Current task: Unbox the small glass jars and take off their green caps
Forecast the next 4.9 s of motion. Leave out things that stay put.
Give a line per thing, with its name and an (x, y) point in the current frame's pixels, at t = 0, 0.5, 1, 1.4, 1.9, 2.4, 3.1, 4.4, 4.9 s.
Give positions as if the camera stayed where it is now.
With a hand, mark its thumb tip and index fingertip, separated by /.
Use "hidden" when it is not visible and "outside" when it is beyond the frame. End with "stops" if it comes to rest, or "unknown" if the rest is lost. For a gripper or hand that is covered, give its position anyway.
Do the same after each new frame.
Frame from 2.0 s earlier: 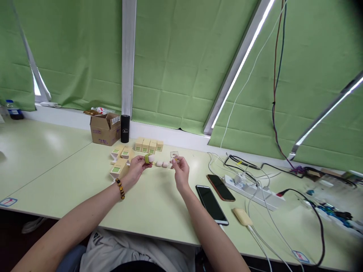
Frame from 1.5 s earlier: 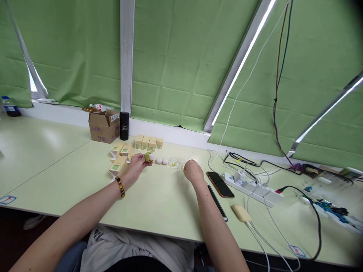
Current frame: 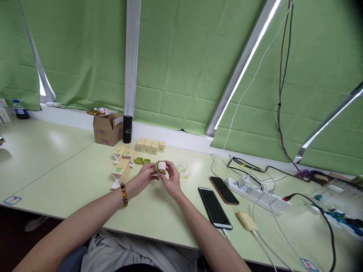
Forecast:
green cap: (157, 167) (163, 166) (165, 168) (159, 168) (158, 167) (158, 167) (157, 166) (157, 162) (156, 161)
pale pink cylindrical insert: (162, 165) (159, 165) (161, 166) (159, 164) (161, 167) (161, 169) (161, 168) (178, 161) (174, 162)
left hand: (162, 170)/(162, 168) (165, 176)/(166, 173) (160, 167)/(161, 164) (162, 170)/(160, 160) (160, 172)/(162, 162) (159, 168)/(162, 163) (158, 168)/(162, 164) (158, 166)/(156, 159) (156, 164)/(154, 157)
right hand: (158, 172)/(162, 163) (161, 170)/(164, 163) (163, 172)/(166, 163) (161, 172)/(164, 162) (163, 171)/(160, 163) (161, 173)/(159, 164) (162, 171)/(159, 165) (182, 159)/(177, 159) (172, 165)/(176, 156)

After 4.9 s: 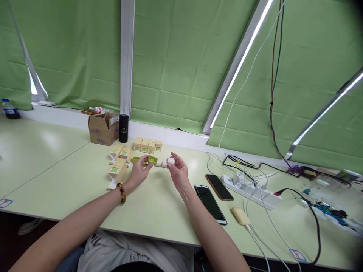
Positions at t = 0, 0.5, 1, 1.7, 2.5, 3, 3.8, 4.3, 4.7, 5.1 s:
green cap: (153, 160) (152, 160) (153, 160) (153, 160) (157, 162) (159, 166) (160, 166) (160, 167) (159, 168) (162, 165)
pale pink cylindrical insert: (171, 161) (169, 164) (165, 168) (165, 168) (165, 169) (165, 169) hidden hidden hidden hidden
left hand: (153, 163)/(151, 156) (153, 163)/(151, 156) (153, 163)/(151, 156) (153, 163)/(151, 156) (158, 168)/(155, 161) (155, 164)/(158, 173) (156, 167)/(157, 165) (156, 167)/(156, 169) (158, 168)/(157, 171) (155, 167)/(156, 158)
right hand: (168, 164)/(172, 155) (171, 168)/(167, 161) (169, 171)/(164, 163) (169, 171)/(165, 164) (159, 171)/(161, 160) (158, 172)/(161, 163) (159, 171)/(160, 162) (158, 172)/(159, 163) (158, 173)/(158, 164) (160, 169)/(162, 157)

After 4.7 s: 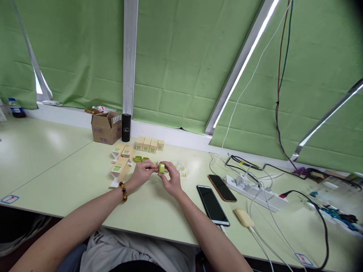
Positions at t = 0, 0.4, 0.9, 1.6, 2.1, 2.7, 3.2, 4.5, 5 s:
green cap: (161, 168) (164, 165) (161, 166) (161, 166) (160, 169) (160, 168) (160, 167) (151, 156) (148, 153)
tiny yellow piece: hidden hidden hidden hidden hidden hidden hidden (163, 166) (155, 167)
left hand: (160, 167)/(159, 170) (157, 166)/(159, 157) (156, 165)/(159, 158) (160, 171)/(163, 162) (158, 170)/(163, 164) (157, 169)/(163, 163) (158, 168)/(162, 162) (151, 160)/(151, 152) (146, 151)/(145, 156)
right hand: (160, 173)/(160, 164) (162, 169)/(164, 157) (160, 172)/(165, 161) (164, 170)/(162, 165) (166, 169)/(160, 167) (166, 168)/(161, 169) (165, 168)/(161, 169) (166, 167)/(163, 168) (159, 168)/(156, 170)

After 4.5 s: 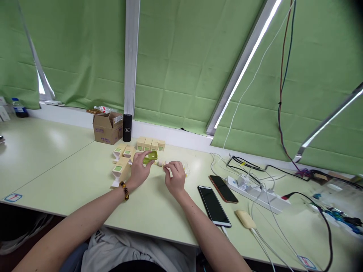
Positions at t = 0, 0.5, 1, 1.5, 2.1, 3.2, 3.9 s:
green cap: (152, 156) (148, 153) (147, 151) (150, 151) (148, 164) stops
tiny yellow piece: (164, 166) (156, 167) stops
left hand: (152, 160)/(151, 152) (147, 151)/(146, 156) (145, 152)/(147, 156) (148, 154)/(147, 157) (142, 168)/(144, 173) (141, 168)/(143, 172) (139, 166)/(143, 167)
right hand: (167, 167)/(164, 168) (160, 168)/(157, 170) (158, 167)/(156, 168) (147, 188)/(146, 189) (150, 184)/(148, 185) (149, 180)/(151, 173) (149, 181)/(150, 175)

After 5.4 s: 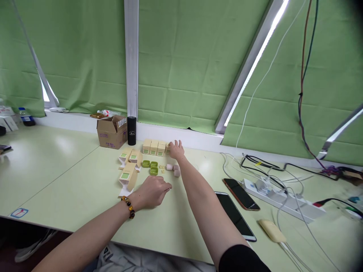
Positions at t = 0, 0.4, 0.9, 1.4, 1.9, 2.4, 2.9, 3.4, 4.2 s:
small tan box with green label: (169, 148) (173, 148) (168, 180) (167, 182) (167, 180) (167, 180) (169, 179) stops
left hand: (167, 189)/(166, 194) (164, 182)/(167, 184) (160, 168)/(164, 162) (163, 184)/(168, 168) (157, 179)/(162, 167) (164, 189)/(163, 172) (170, 186)/(163, 181) (164, 178)/(167, 176) (163, 185)/(166, 182)
right hand: (170, 152)/(170, 145) (174, 146)/(176, 143) (169, 177)/(173, 170) (170, 189)/(172, 170) (170, 190)/(171, 172) (174, 188)/(172, 171) (173, 182)/(172, 171) (175, 185)/(178, 171) (175, 186)/(175, 167)

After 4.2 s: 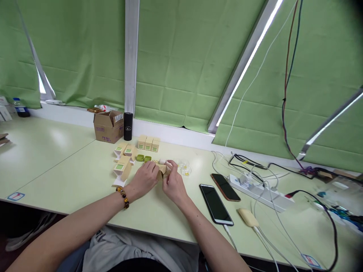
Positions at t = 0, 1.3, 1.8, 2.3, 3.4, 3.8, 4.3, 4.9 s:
small tan box with green label: (162, 171) (164, 172) (162, 173) (160, 170) (159, 163) stops
clear jar with green cap: hidden hidden hidden (168, 167) (164, 180) stops
left hand: (155, 176)/(158, 174) (162, 180)/(166, 164) (157, 178)/(167, 166) (154, 173)/(164, 161) (153, 160)/(157, 154) (155, 161)/(159, 155) (160, 170)/(160, 156) (160, 169)/(159, 156)
right hand: (166, 177)/(167, 160) (172, 169)/(169, 164) (164, 173)/(164, 175) (173, 164)/(174, 167) (168, 166)/(165, 163) (168, 167)/(163, 165) (167, 166)/(165, 163) (165, 167)/(165, 161)

